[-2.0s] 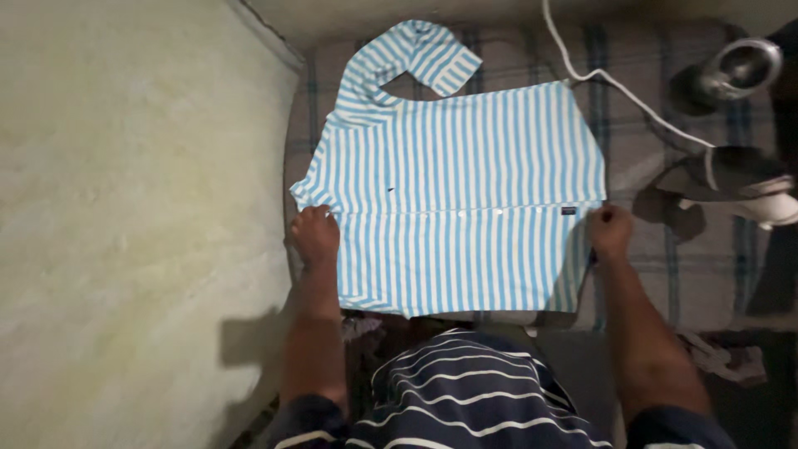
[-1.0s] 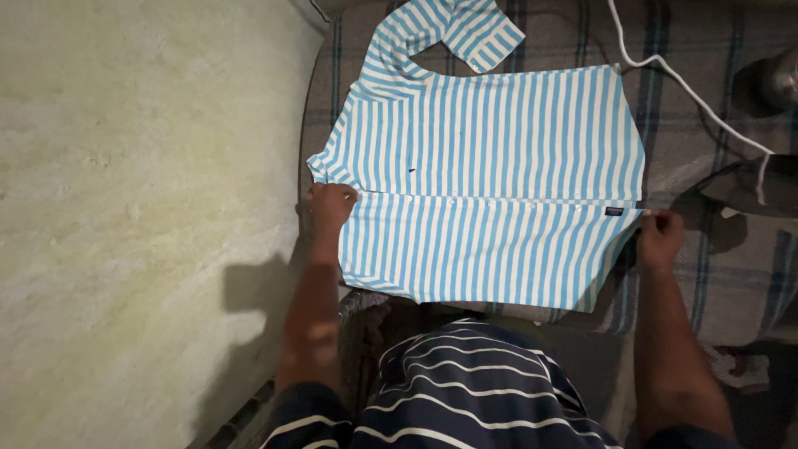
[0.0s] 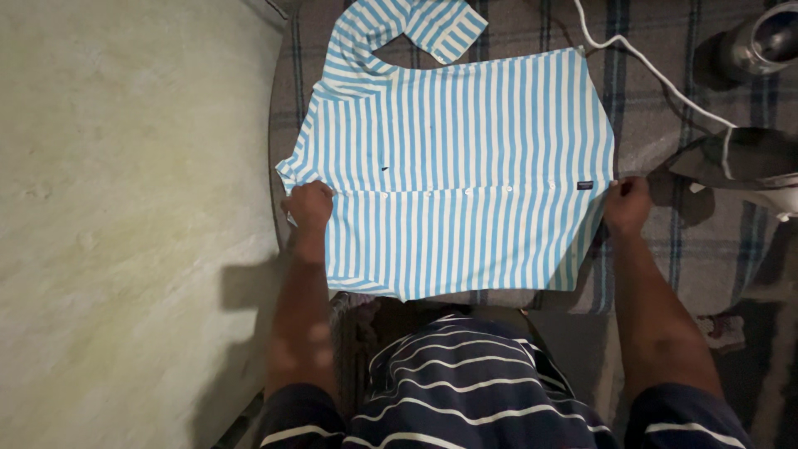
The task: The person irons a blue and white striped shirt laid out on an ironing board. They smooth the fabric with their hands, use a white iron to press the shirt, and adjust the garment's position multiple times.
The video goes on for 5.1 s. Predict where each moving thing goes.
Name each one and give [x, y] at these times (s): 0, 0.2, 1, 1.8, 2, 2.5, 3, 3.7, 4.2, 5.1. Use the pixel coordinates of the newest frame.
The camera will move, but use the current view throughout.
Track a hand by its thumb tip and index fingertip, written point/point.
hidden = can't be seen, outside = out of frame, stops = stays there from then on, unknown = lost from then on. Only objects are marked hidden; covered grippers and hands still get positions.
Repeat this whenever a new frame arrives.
left hand: [325, 192]/[325, 192] [333, 194]/[326, 182] [425, 216]/[418, 202] [327, 281]/[325, 288] [338, 295]/[331, 297] [356, 292]/[353, 293] [349, 303]/[349, 308] [326, 250]/[320, 241] [315, 247]/[314, 240] [343, 279]/[335, 278]
right hand: [613, 179]/[620, 179] [611, 182]/[622, 180] [530, 216]/[535, 204] [560, 296]/[558, 296] [563, 290]/[558, 294] [579, 283]/[576, 286] [577, 290]/[573, 290] [582, 252]/[582, 246] [579, 234]/[584, 225] [588, 257]/[593, 244]

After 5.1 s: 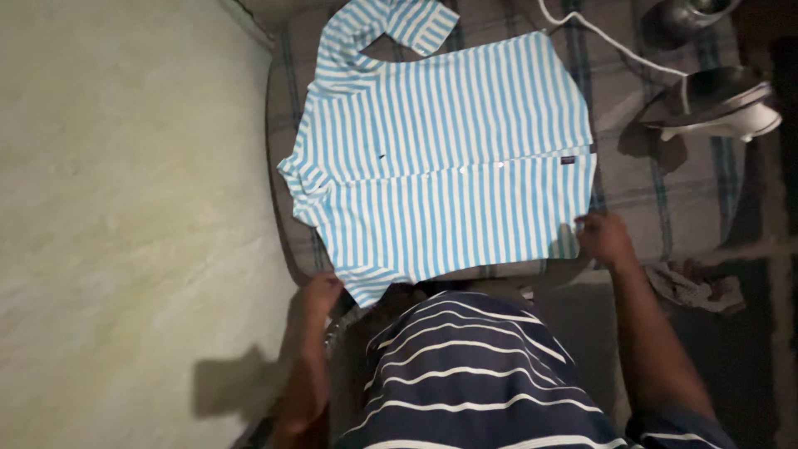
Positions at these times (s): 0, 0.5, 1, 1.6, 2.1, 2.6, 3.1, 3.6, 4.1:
left hand: [346, 279]/[338, 279] [338, 201]/[326, 197] [329, 192]/[315, 189] [316, 190]/[309, 189] [326, 189]/[314, 178] [313, 178]/[313, 180] stops
right hand: [578, 233]/[580, 220] [581, 158]/[589, 149] [583, 152]/[591, 148] [587, 141]/[601, 135] [572, 142]/[597, 135] [579, 145]/[586, 146] [578, 146]/[588, 146] [579, 146]/[586, 146] [514, 164]/[520, 153]

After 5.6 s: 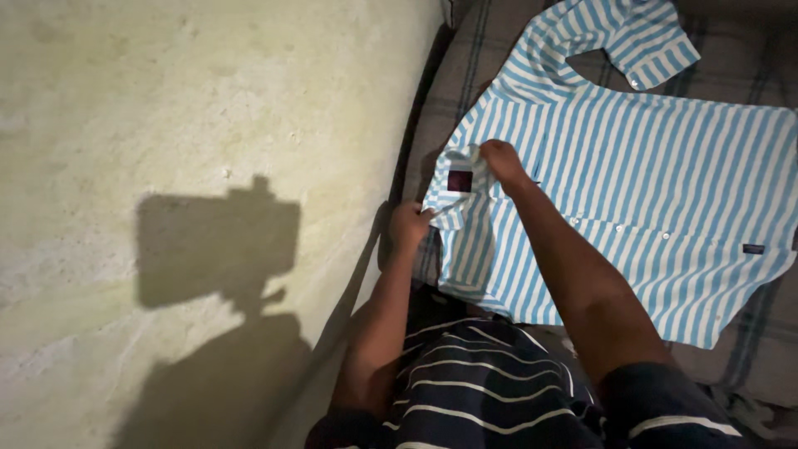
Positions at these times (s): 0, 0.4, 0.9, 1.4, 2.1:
left hand: [433, 211]/[423, 215] [444, 188]/[428, 181] [457, 190]/[450, 190] [467, 198]/[461, 198] [466, 196]/[463, 200]
right hand: [484, 151]/[478, 156] [479, 151]/[474, 156] [505, 207]/[502, 202] [486, 191]/[486, 186] [484, 197]/[483, 191]

